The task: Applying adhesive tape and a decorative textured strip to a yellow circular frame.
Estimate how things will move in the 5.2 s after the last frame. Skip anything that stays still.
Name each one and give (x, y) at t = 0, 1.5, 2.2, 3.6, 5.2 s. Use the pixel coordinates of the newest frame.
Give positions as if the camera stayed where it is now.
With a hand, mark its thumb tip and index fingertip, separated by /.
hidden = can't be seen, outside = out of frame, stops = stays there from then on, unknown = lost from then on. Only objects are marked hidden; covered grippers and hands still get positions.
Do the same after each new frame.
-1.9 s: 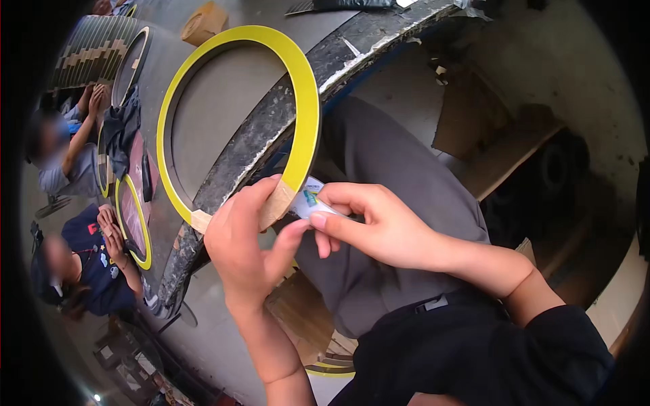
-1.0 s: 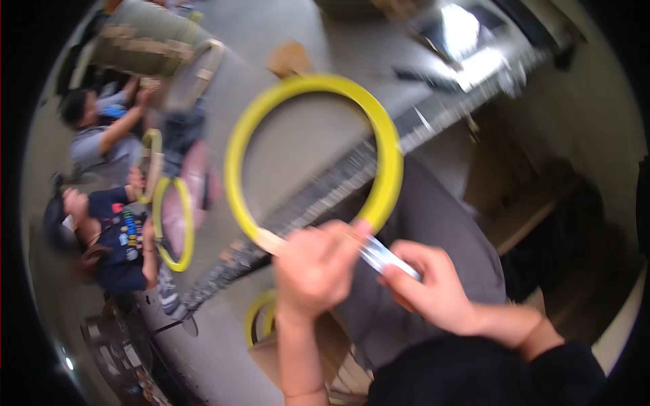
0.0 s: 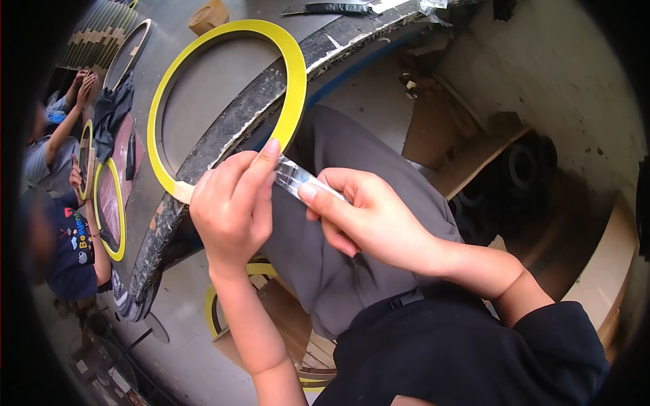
yellow circular frame: (226, 112) (226, 126) (242, 137) (258, 154) (266, 137)
clear adhesive tape roll: (310, 187) (251, 147) (233, 143) (259, 184) (318, 206)
left hand: (267, 174)/(277, 144) (282, 181)/(264, 171) (291, 202)/(301, 187) (308, 227)/(321, 221) (296, 224)/(300, 212)
right hand: (306, 190)/(320, 222) (243, 45)/(261, 165) (189, 105)/(190, 167) (208, 163)/(264, 176) (319, 220)/(313, 216)

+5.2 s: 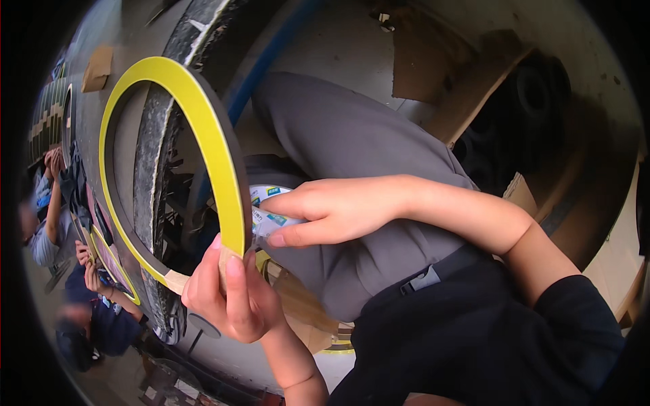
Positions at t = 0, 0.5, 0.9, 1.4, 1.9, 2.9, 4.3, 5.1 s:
yellow circular frame: (175, 175) (166, 169) (164, 166) (161, 167) (161, 167) (163, 162) (163, 178) (179, 185)
clear adhesive tape roll: (274, 213) (280, 191) (297, 210) (297, 221) (302, 242) (293, 243) (234, 182) (197, 208)
left hand: (250, 248)/(234, 252) (213, 257)/(196, 250) (216, 255)/(203, 241) (220, 243)/(202, 236) (219, 243)/(198, 231) (222, 242)/(198, 225) (261, 222)/(227, 225) (316, 296)/(285, 292)
right hand: (275, 234)/(275, 222) (293, 230)/(296, 225) (320, 252)/(323, 234) (319, 272)/(317, 267) (326, 279)/(310, 274) (285, 261)/(307, 295) (264, 206)/(250, 201) (241, 233)/(221, 221)

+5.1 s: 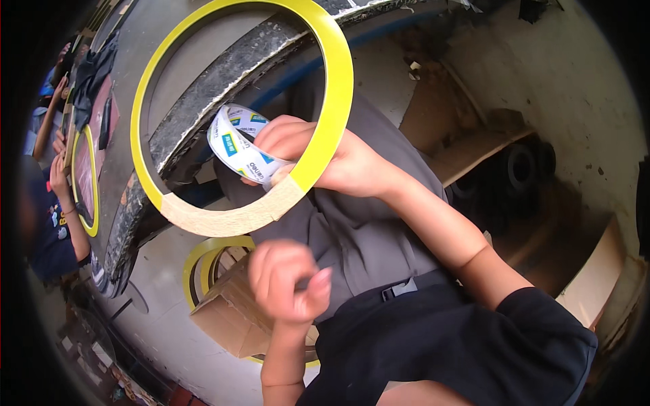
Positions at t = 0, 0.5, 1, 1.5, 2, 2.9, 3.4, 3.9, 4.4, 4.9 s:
yellow circular frame: (242, 114) (263, 135) (260, 144) (246, 147) (254, 131) (262, 145) (251, 140) (265, 160) (267, 140) (240, 116)
clear adhesive tape roll: (248, 144) (239, 155) (232, 179) (239, 155) (256, 186) (327, 262) (291, 230) (338, 259) (340, 236) (318, 225)
left hand: (334, 269)/(302, 259) (272, 222)/(275, 199) (279, 236)/(270, 188) (295, 223)/(292, 196) (304, 225)/(290, 202) (300, 229)/(286, 204) (317, 230)/(300, 197) (305, 245)/(300, 212) (268, 280)/(257, 182) (232, 244)/(218, 177)
right hand: (280, 186)/(265, 168) (290, 201)/(274, 181) (297, 203)/(261, 179) (297, 73)/(296, 123) (247, 126)/(243, 155) (292, 245)/(314, 315) (275, 223)/(277, 311) (315, 306)/(364, 364) (361, 295)/(377, 316) (317, 267)/(322, 258)

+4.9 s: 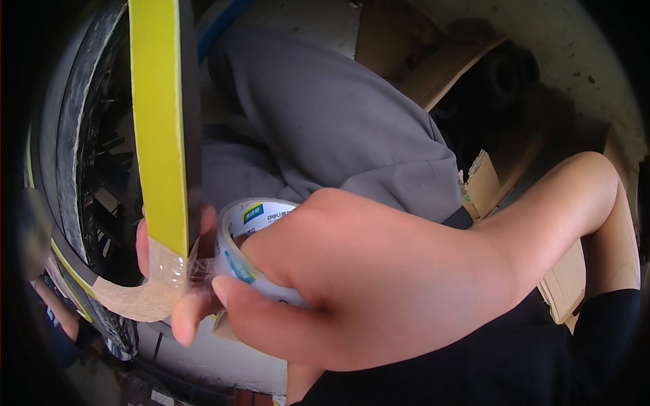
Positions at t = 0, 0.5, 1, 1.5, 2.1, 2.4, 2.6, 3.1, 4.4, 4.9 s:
yellow circular frame: (122, 147) (111, 148) (128, 159) (110, 144) (85, 130) (83, 118) (82, 129) (81, 131) (76, 130) (69, 123)
clear adhesive tape roll: (269, 251) (210, 205) (208, 207) (203, 208) (165, 174) (161, 168) (179, 176) (192, 195) (176, 162) (165, 144)
left hand: (184, 316)/(140, 227) (175, 350)/(149, 209) (169, 334)/(166, 209) (179, 269)/(144, 236) (171, 210)/(128, 179) (160, 183)/(121, 161) (149, 188)/(141, 164) (159, 211)/(141, 181) (160, 234)/(145, 195) (123, 239)/(76, 211)
right hand: (290, 310)/(292, 295) (223, 285)/(240, 273) (191, 189)/(152, 157) (206, 85)/(162, 71) unknown

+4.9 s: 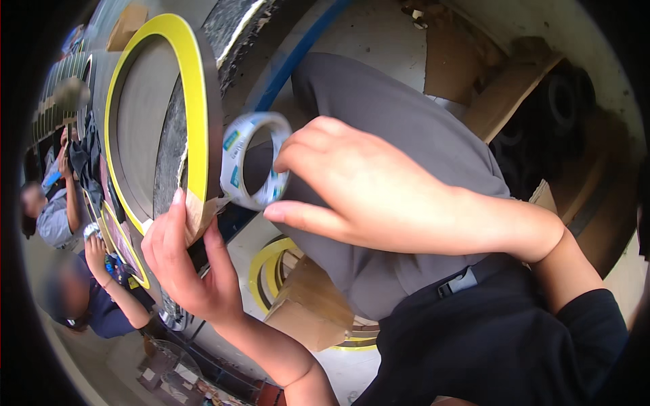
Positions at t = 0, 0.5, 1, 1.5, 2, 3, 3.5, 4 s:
yellow circular frame: (162, 130) (154, 132) (129, 132) (112, 138) (146, 153) (164, 142) stops
clear adhesive tape roll: (255, 160) (252, 188) (274, 228) (237, 221) (232, 216) (255, 201) (260, 205) (248, 199)
black-handled knife: hidden hidden hidden hidden hidden outside (212, 48) (245, 238)
left hand: (208, 224)/(172, 197) (192, 220)/(140, 184) (148, 269)/(92, 223) (143, 239)/(67, 231) (180, 252)/(114, 207) (223, 277)/(208, 273) (247, 188)/(244, 162) (241, 188)/(236, 168)
right hand: (278, 214)/(289, 170) (252, 225)/(270, 222) (344, 235)/(366, 225) (272, 238)/(311, 229) (237, 236)/(286, 247) outside outside (296, 226)/(284, 201)

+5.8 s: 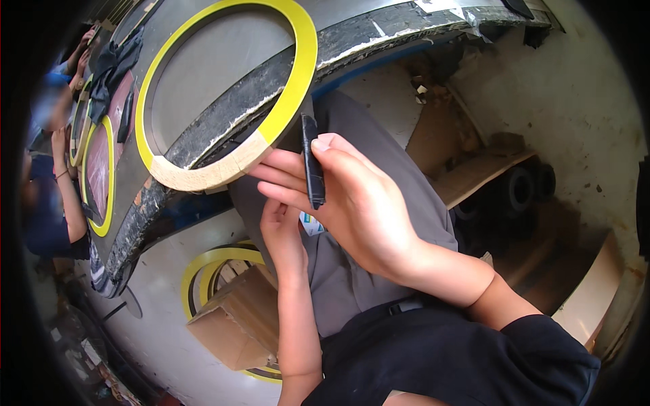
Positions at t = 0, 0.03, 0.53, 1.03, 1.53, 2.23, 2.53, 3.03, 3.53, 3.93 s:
clear adhesive tape roll: (311, 218) (310, 218) (268, 257) outside outside stops
black-handled knife: (312, 154) (310, 153) (394, 103) outside stops
tan textured strip roll: outside outside outside outside outside outside outside outside (311, 256) (328, 298)
left hand: (294, 189)/(294, 182) (293, 191)/(294, 185) (308, 278)/(300, 275) outside (319, 87)/(291, 78) (225, 212)/(206, 161) (262, 205)/(245, 168) (212, 187)/(186, 151) (204, 189)/(330, 160) (230, 299)/(338, 218)
right hand: (325, 138)/(293, 150) (323, 138)/(294, 148) (401, 108)/(399, 113) outside (331, 16)/(299, 16) (308, 169)/(285, 135) (304, 107)/(280, 78) outside (369, 340)/(304, 248) (387, 343)/(381, 326)

